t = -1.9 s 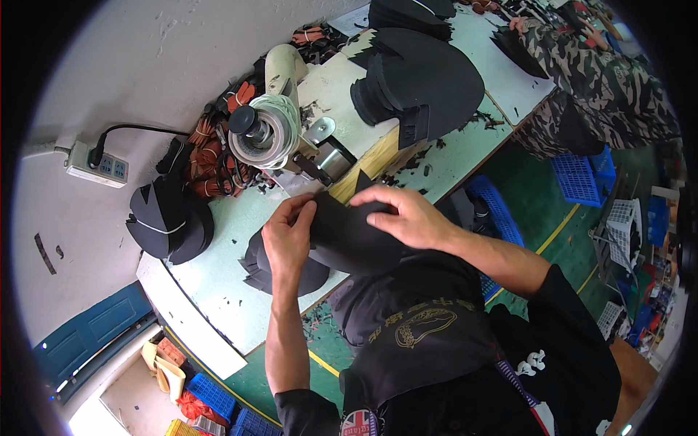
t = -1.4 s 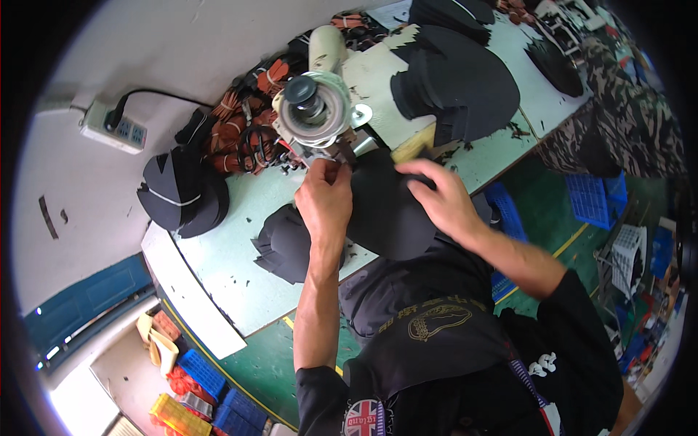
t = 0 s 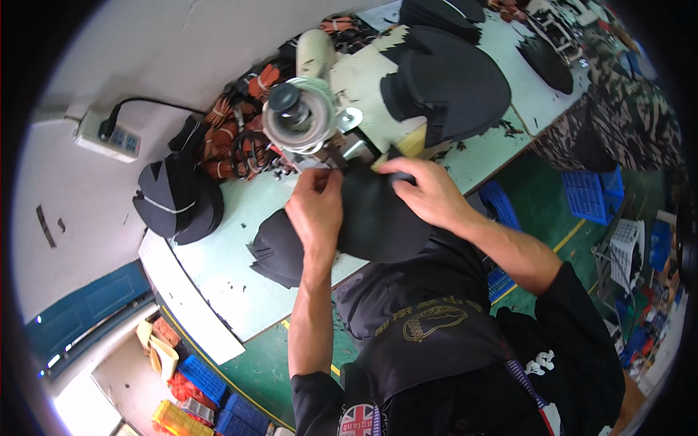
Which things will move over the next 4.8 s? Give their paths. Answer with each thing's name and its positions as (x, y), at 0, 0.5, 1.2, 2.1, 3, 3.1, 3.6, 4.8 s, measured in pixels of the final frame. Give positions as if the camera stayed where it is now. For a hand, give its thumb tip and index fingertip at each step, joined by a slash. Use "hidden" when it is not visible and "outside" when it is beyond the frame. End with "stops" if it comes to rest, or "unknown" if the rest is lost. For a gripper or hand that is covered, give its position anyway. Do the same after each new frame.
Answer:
black leather shoe piece: (378, 220) (473, 78) (468, 88) hidden hidden hidden hidden hidden
black leather shoe piece: (281, 249) (281, 249) (371, 225) (464, 83) (465, 86) (465, 86) hidden hidden
black leather shoe piece: hidden hidden (280, 251) (280, 251) (374, 224) (373, 223) (487, 92) (463, 84)
black leather shoe piece: hidden hidden hidden hidden (277, 252) (277, 252) (277, 252) (383, 212)
left hand: (332, 172)/(324, 176) (279, 225)/(268, 211) (328, 187)/(324, 184) (279, 223)/(268, 209) (327, 182)/(321, 184) (329, 176)/(323, 179) (278, 214)/(270, 202) (333, 170)/(326, 172)
right hand: (399, 184)/(385, 170) (511, 138)/(508, 110) (393, 194)/(376, 178) (515, 140)/(515, 106) (387, 182)/(374, 171) (390, 179)/(379, 170) (521, 154)/(550, 116) (404, 184)/(391, 168)

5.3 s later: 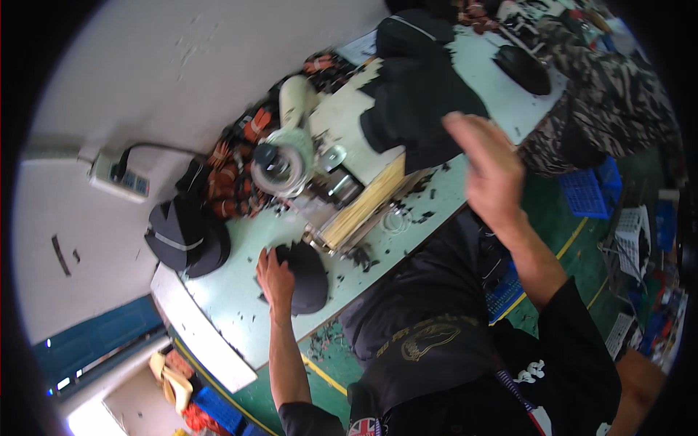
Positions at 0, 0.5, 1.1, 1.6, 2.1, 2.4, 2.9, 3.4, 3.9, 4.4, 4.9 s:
black leather shoe piece: (304, 278) (353, 264) (371, 237) (435, 110) (435, 110) (435, 110) (435, 110) hidden hidden hidden hidden
black leather shoe piece: hidden (276, 282) (276, 282) (302, 279) (356, 257) (368, 249) (406, 216) (435, 114) (435, 114) (435, 114) hidden
black leather shoe piece: hidden hidden hidden hidden (277, 282) (277, 282) (277, 282) (306, 286) (366, 252) (371, 237) (432, 111)
black leather shoe piece: hidden hidden hidden hidden hidden hidden hidden hidden (279, 280) (279, 280) (304, 282)
left hand: (283, 264)/(270, 247) (318, 231)/(318, 225) (326, 202)/(322, 207) (282, 271)/(270, 257) (321, 230)/(318, 224) (321, 215)/(317, 217) (286, 226)/(282, 222) (285, 279)/(280, 269) (322, 216)/(317, 217) (313, 202)/(313, 202) (284, 267)/(273, 248)
right hand: (475, 159)/(456, 129) (377, 249)/(360, 238) (397, 221)/(386, 202) (464, 171)/(442, 153) (377, 240)/(366, 216) (375, 207)/(362, 201) (456, 204)/(493, 150) (411, 235)/(393, 230) (381, 215)/(366, 207) (416, 225)/(410, 192) (446, 192)/(428, 178)

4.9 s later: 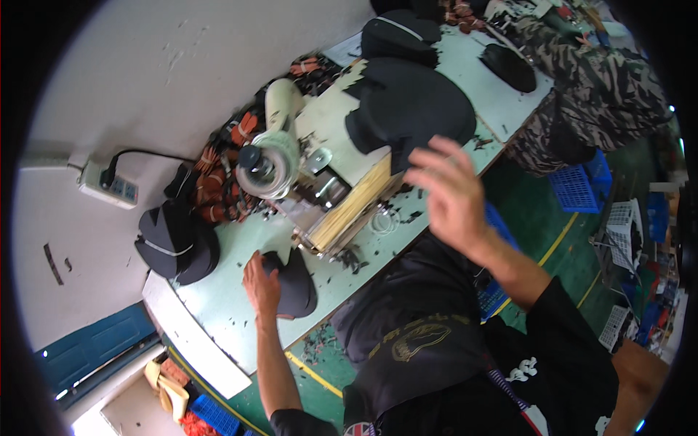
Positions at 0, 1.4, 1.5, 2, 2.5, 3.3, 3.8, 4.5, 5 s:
black leather shoe piece: (294, 286) (366, 233) (408, 202) (425, 114) (425, 114) hidden hidden hidden hidden
black leather shoe piece: hidden (293, 288) (293, 288) (319, 299) (354, 251) (422, 107) hidden hidden hidden
stack of black leather pieces: (412, 113) (412, 113) (412, 113) (412, 113) (412, 113) (412, 113) (404, 115) (373, 317) (363, 344)
left hand: (274, 271)/(262, 252) (283, 214)/(283, 212) (264, 240)/(261, 234) (304, 280)/(307, 272) (307, 217)/(303, 218) (370, 191)/(363, 177) (366, 104)/(354, 120) (325, 322)/(343, 279) (328, 351)/(334, 297)
right hand: (434, 191)/(416, 177) (409, 222)/(416, 180) (449, 194)/(494, 139) (389, 255)/(371, 250) (365, 206)/(347, 197) (448, 166)/(430, 144) (434, 96)/(430, 87) (446, 309)/(417, 274) (418, 337)/(428, 333)

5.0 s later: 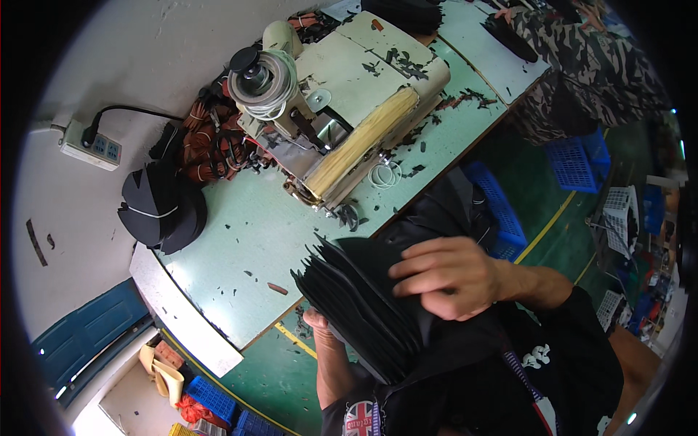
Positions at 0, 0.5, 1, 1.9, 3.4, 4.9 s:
stack of black leather pieces: (365, 305) (378, 298) (375, 288) (365, 293) (473, 233) hidden
white rubber band: hidden hidden (389, 172) (370, 207) (499, 217) hidden
stack of black leather pieces: (149, 206) (149, 206) (149, 206) (149, 206) (149, 206) (201, 249)
white rubber band: (149, 215) (149, 215) (149, 215) (149, 215) (149, 215) (204, 250)
left hand: (324, 318)/(330, 258) (334, 322)/(335, 246) (353, 303)/(334, 253) (341, 314)/(338, 271) (476, 218)/(452, 198) (213, 270)/(193, 268)
right hand: (429, 294)/(442, 289) (441, 260)/(444, 250) (387, 292)/(377, 221) (379, 224)/(378, 221) (507, 249)/(499, 238) (288, 268)/(280, 254)

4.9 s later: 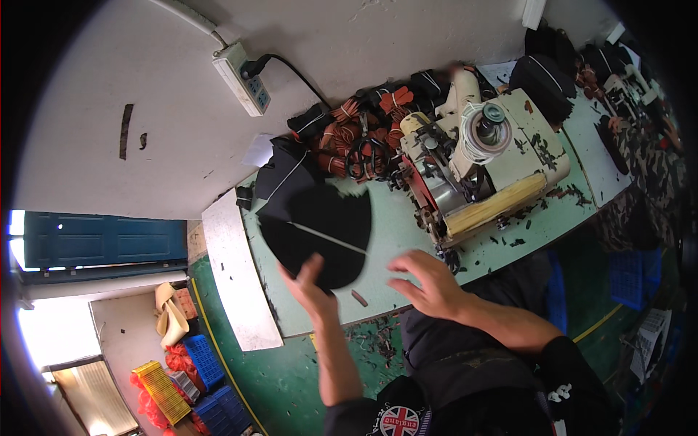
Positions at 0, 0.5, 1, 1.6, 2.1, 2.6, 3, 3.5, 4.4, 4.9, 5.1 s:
stack of black leather pieces: (318, 234) (361, 283) (368, 305) (365, 331) (325, 300) (329, 296) (327, 294) (297, 322) (306, 314) (294, 341) (314, 314)
white rubber band: (327, 237) (379, 282) (384, 311) hidden hidden hidden hidden hidden hidden hidden hidden
black leather shoe piece: hidden hidden hidden hidden hidden hidden (341, 270) (342, 241) stops
black leather shoe piece: hidden hidden hidden hidden hidden hidden hidden hidden (312, 295) (284, 267) (284, 267)
left hand: (315, 258)/(288, 247) (383, 299)/(328, 296) (349, 320)/(342, 303) (316, 347)/(338, 310) (333, 307)/(280, 299) (359, 309)/(299, 297) (350, 306)/(301, 291) (300, 328)/(268, 326) (312, 322)/(287, 314) (315, 352)/(283, 349) (343, 326)/(295, 319)
right hand: (393, 285)/(394, 270) (398, 291)/(399, 283) (398, 301)/(402, 307) (469, 263)/(470, 268) (456, 268)/(461, 264) (336, 309)/(348, 290) (339, 296)/(344, 290) (365, 248)/(367, 221) (323, 302)/(317, 289) (307, 342)/(316, 318) (325, 334)/(339, 309)

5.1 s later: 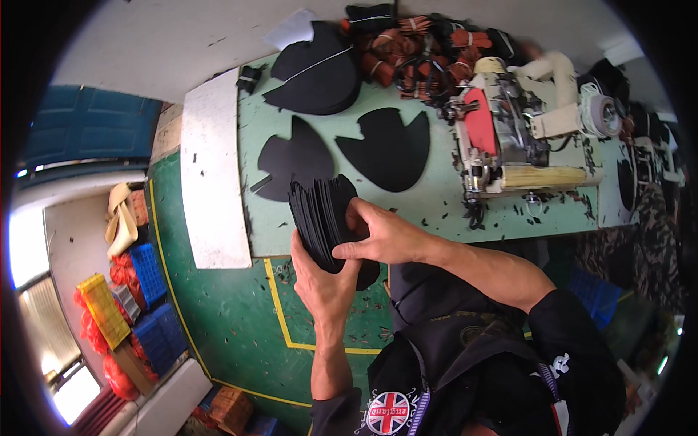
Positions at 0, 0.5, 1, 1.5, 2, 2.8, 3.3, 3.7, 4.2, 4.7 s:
stack of black leather pieces: (329, 226) (327, 225) (333, 215) (330, 223) (309, 243) (351, 215) (328, 223) (340, 205) (337, 213) (296, 272)
black leather shoe piece: hidden (382, 190) (400, 144) (400, 144) (400, 144) (400, 144) hidden hidden hidden hidden
black leather shoe piece: hidden hidden hidden (345, 195) (258, 157) (305, 157) (305, 157) (305, 157) (305, 157) hidden
black leather shoe piece: hidden hidden hidden hidden hidden hidden (395, 168) (408, 145) stops
black leather shoe piece: hidden hidden hidden hidden hidden hidden hidden hidden (349, 185) (278, 155)
left hand: (352, 250)/(291, 228) (327, 239)/(288, 223) (349, 237)/(297, 217) (346, 234)/(302, 213) (303, 259)/(283, 248) (372, 240)/(317, 211) (319, 237)/(291, 221) (353, 232)/(305, 216) (359, 232)/(313, 208) (288, 293)/(269, 278)
right hand: (335, 256)/(353, 227) (390, 183)/(390, 167) (333, 239)/(352, 205) (347, 220)/(353, 205) (305, 161)/(278, 141) (354, 237)/(373, 211) (417, 166)/(414, 149) (347, 228)/(364, 183) (364, 214)/(356, 187) (303, 199)/(283, 170)

